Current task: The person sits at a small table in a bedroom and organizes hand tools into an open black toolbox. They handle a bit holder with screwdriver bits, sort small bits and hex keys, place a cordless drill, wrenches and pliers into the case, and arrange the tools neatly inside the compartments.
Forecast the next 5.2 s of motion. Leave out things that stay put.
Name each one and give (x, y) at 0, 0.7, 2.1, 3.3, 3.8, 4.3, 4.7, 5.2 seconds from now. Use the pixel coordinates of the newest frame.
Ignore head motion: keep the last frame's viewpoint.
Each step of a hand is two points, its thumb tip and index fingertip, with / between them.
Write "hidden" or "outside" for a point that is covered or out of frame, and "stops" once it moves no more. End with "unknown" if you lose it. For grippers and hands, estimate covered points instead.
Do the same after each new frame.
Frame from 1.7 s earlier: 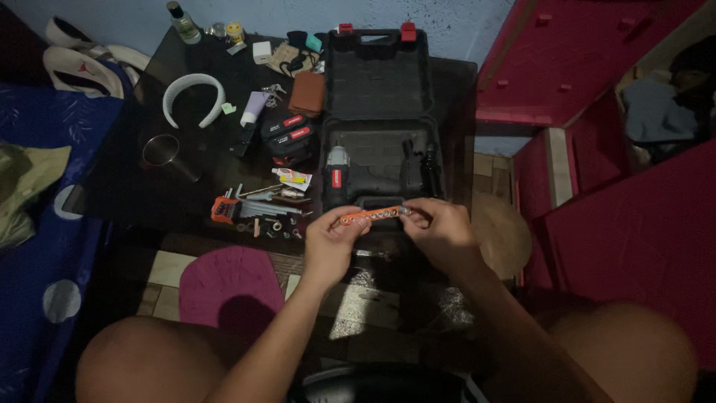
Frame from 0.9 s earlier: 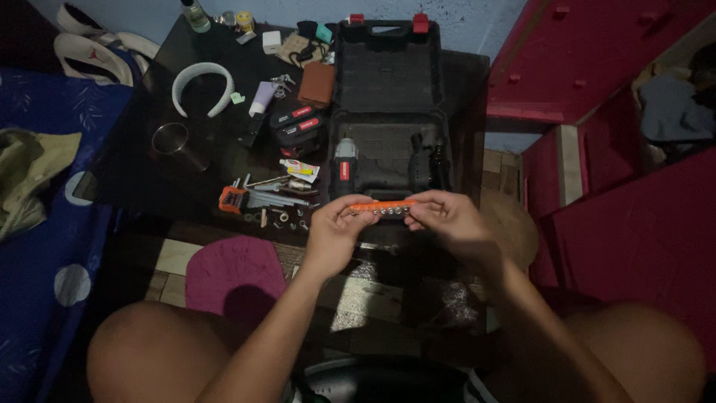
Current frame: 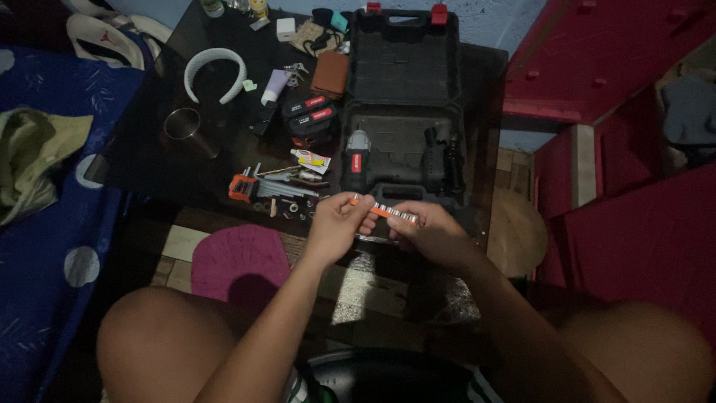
orange socket rail: (386, 210) (435, 87) (426, 120) stops
black bit holder strip: hidden hidden hidden hidden hidden (395, 212) (401, 212) (410, 216)
left hand: (371, 199)/(374, 206) (343, 196)/(350, 188) (349, 215)/(357, 188) (451, 253)/(445, 251) (404, 234)/(410, 228) (372, 220)/(377, 212) (383, 211)/(388, 207) (392, 208)/(399, 201)
right hand: (393, 222)/(387, 225) (447, 101)/(447, 86) (482, 140)/(476, 128) (517, 250)/(520, 242) (511, 230)/(510, 224) (495, 244)/(482, 219) (491, 244)/(478, 225) (484, 239)/(480, 232)

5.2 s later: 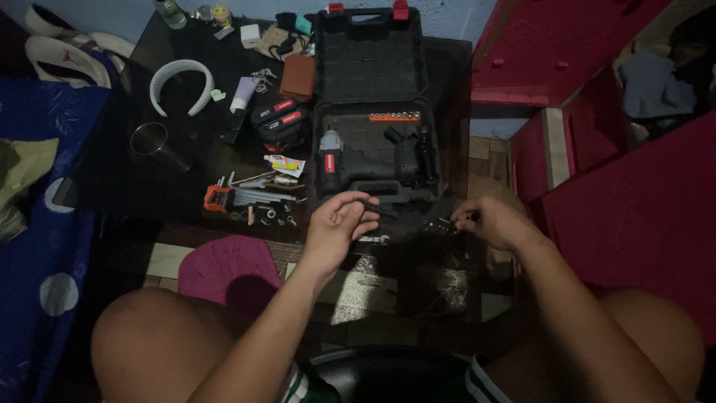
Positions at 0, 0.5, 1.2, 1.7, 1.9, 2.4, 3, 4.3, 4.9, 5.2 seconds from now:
black bit holder strip: (380, 209) (377, 206) (371, 206) (365, 217) (373, 223) (376, 215) (379, 210) (355, 199) (379, 207) (392, 212)
metal screwdriver bit: (451, 223) (455, 198) (443, 198) (435, 193) (397, 208) (382, 199) (382, 201) (354, 188) (381, 200) (397, 200)
metal screwdriver bit: hidden hidden hidden hidden hidden hidden hidden (444, 217) (446, 190) (403, 206)
left hand: (361, 203)/(369, 195) (360, 209)/(365, 193) (355, 207)/(360, 194) (354, 205)/(358, 183) (368, 212)/(372, 188) (372, 214)/(374, 196) (381, 215)/(381, 200) (362, 205)/(355, 179) (384, 222)/(381, 193) (392, 226)/(392, 205)
right hand: (457, 227)/(453, 220) (461, 201)/(454, 195) (446, 205)/(436, 195) (434, 203)/(431, 187) (408, 209)/(398, 203) (396, 199)/(388, 190) (390, 201)/(383, 188) (449, 221)/(446, 210) (446, 202)/(439, 189) (412, 212)/(403, 201)

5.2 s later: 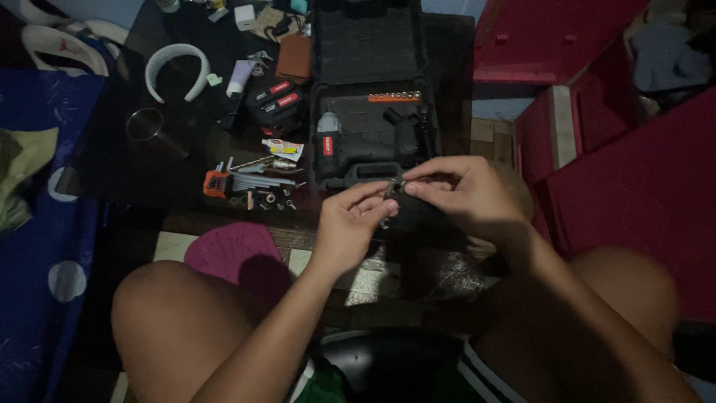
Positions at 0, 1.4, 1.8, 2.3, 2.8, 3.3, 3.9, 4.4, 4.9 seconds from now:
black bit holder strip: (393, 191) (367, 190) (367, 189) (367, 189) (380, 192) (388, 196) (389, 196) (387, 198) (393, 190)
metal screwdriver bit: (397, 179) (372, 181) (371, 182) (370, 181) (383, 185) (393, 187) (392, 188) (390, 190) (392, 179)
metal screwdriver bit: hidden hidden hidden (453, 210) (461, 180) (397, 191) (394, 193) (392, 196) (395, 186)
left hand: (392, 205)/(392, 184) (374, 196)/(372, 182) (374, 196)/(373, 181) (373, 197)/(372, 181) (384, 201)/(384, 186) (389, 207)/(392, 189) (390, 206)/(391, 189) (389, 209)/(391, 193) (388, 196)/(390, 182)
right hand: (412, 190)/(403, 179) (461, 205)/(449, 191) (467, 219)/(464, 206) (459, 216)/(456, 210) (466, 188)/(460, 179) (404, 195)/(399, 193) (397, 195)/(397, 193) (392, 200)/(393, 199) (401, 190)/(392, 188)

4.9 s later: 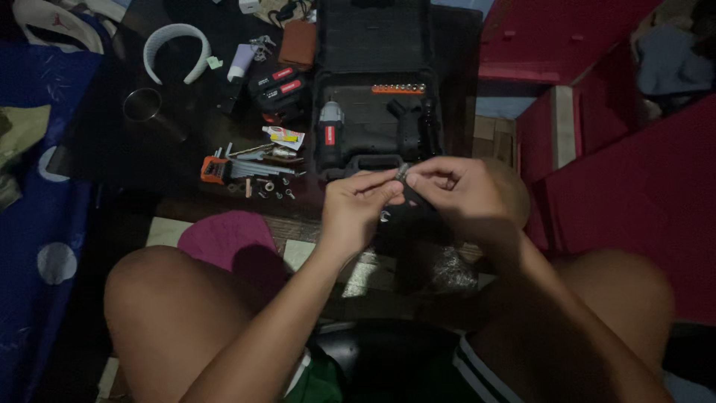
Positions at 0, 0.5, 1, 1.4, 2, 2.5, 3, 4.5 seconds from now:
black bit holder strip: (403, 180) (408, 181) (385, 157) (358, 156) (363, 159) (368, 166) (394, 180) (399, 175)
metal screwdriver bit: (403, 169) (413, 172) (384, 146) (359, 144) (365, 149) (370, 156) (397, 173) (409, 166)
metal screwdriver bit: hidden hidden hidden hidden (451, 208) (453, 203) (406, 177) (408, 175)
left hand: (398, 186)/(400, 172) (406, 190)/(409, 174) (379, 168)/(378, 153) (357, 164)/(355, 149) (363, 168)/(362, 154) (368, 173)/(368, 159) (391, 185)/(396, 171) (399, 183)/(396, 166)
right hand: (412, 180)/(403, 178) (417, 179)/(410, 182) (487, 164)/(483, 162) (474, 215)/(475, 206) (456, 211)/(461, 202) (458, 204)/(458, 199) (413, 182)/(409, 176) (413, 180)/(408, 178)

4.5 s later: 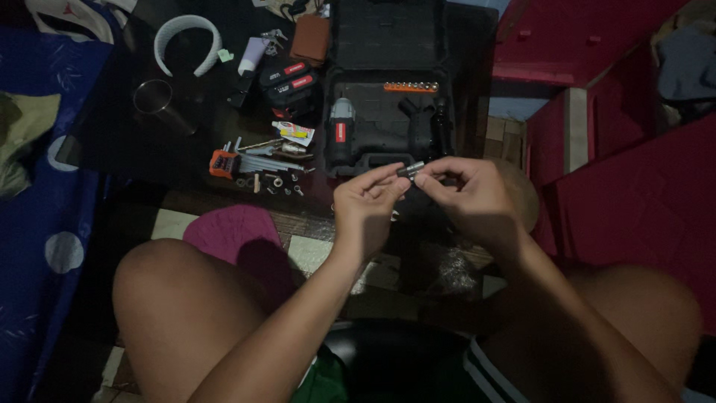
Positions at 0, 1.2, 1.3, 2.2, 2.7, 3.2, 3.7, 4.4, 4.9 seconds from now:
black bit holder strip: (405, 175) (377, 166) (374, 167) (385, 174) (402, 179) (402, 183) (401, 188) (380, 165) (384, 168)
metal screwdriver bit: (415, 166) (377, 150) (368, 150) (382, 158) (407, 169) (409, 172) (409, 177) (378, 150) (383, 155)
metal screwdriver bit: hidden hidden hidden (452, 172) (415, 182) (413, 184) (411, 188) hidden hidden
left hand: (405, 182)/(402, 165) (378, 171)/(374, 154) (371, 170)/(367, 154) (381, 178)/(378, 161) (402, 189)/(400, 169) (402, 191)/(398, 175) (401, 192)/(398, 179) (376, 168)/(375, 151) (378, 172)/(379, 155)
right hand: (420, 179)/(414, 177) (475, 190)/(473, 185) (475, 198)/(472, 193) (456, 182)/(454, 178) (425, 183)/(419, 182) (419, 188)/(417, 187) (413, 194)/(407, 192) (465, 198)/(463, 188) (452, 202)/(453, 193)

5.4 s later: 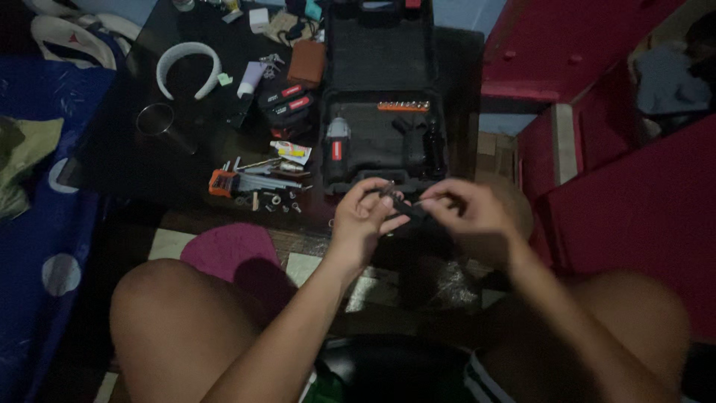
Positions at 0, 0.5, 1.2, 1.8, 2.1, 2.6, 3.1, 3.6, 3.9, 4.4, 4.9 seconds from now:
black bit holder strip: (403, 207) (394, 202) (394, 207) (391, 192) (383, 181) (388, 186) (398, 190) (399, 192) (400, 192) (404, 197) (402, 183)
metal screwdriver bit: (388, 188) (397, 190) (400, 197) (386, 180) (370, 171) (383, 176) (399, 177) (404, 178) (405, 178) (412, 186) (383, 175)
metal screwdriver bit: (420, 203) (405, 202) (404, 209) hidden hidden hidden hidden hidden hidden hidden hidden
metal screwdriver bit: hidden hidden hidden hidden (456, 236) (436, 222) (413, 198) (412, 199) (411, 199) (415, 204) hidden
left hand: (390, 200)/(388, 184) (401, 211)/(397, 185) (399, 217)/(395, 196) (394, 200)/(390, 182) (383, 189)/(378, 174) (393, 196)/(389, 179) (400, 200)/(394, 172) (405, 205)/(394, 179) (403, 204)/(395, 182) (406, 208)/(401, 188) (401, 189)/(395, 169)
right hand: (426, 205)/(423, 202) (413, 204)/(413, 201) (406, 213)/(404, 215) (449, 222)/(448, 210) (461, 245)/(467, 239) (439, 224)/(438, 223) (419, 198)/(417, 192) (417, 199)/(421, 196) (416, 202)/(419, 202) (416, 206)/(413, 208) (450, 221)/(453, 215)

